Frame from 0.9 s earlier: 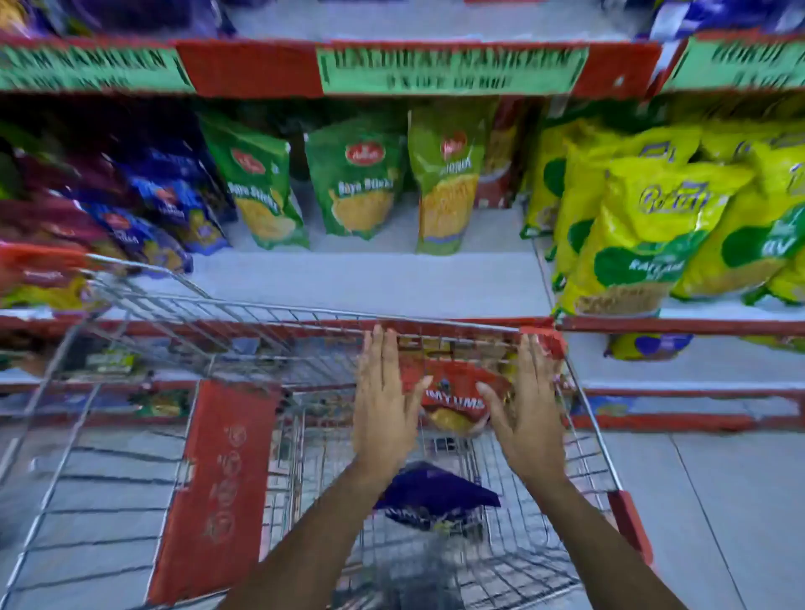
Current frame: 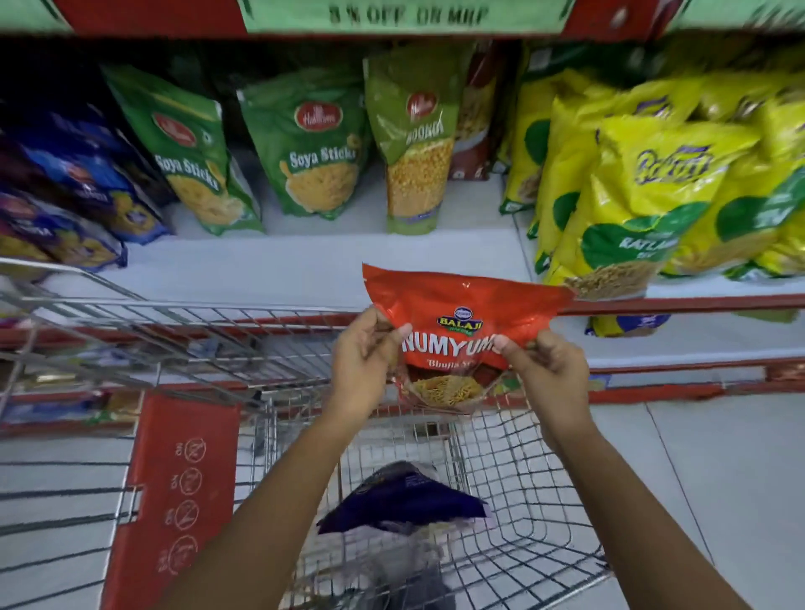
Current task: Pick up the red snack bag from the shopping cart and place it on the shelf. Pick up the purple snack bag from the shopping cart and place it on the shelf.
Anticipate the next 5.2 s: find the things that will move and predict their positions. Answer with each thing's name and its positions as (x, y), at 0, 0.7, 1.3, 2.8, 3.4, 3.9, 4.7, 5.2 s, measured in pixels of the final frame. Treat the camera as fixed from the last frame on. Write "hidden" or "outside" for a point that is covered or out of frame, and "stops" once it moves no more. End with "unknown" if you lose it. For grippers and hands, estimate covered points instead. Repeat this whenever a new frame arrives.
red Numyums snack bag: (455, 340) hidden outside outside stops
purple Numyums snack bag: (402, 503) (402, 503) (402, 503) (402, 503) (408, 493) (375, 303) outside outside

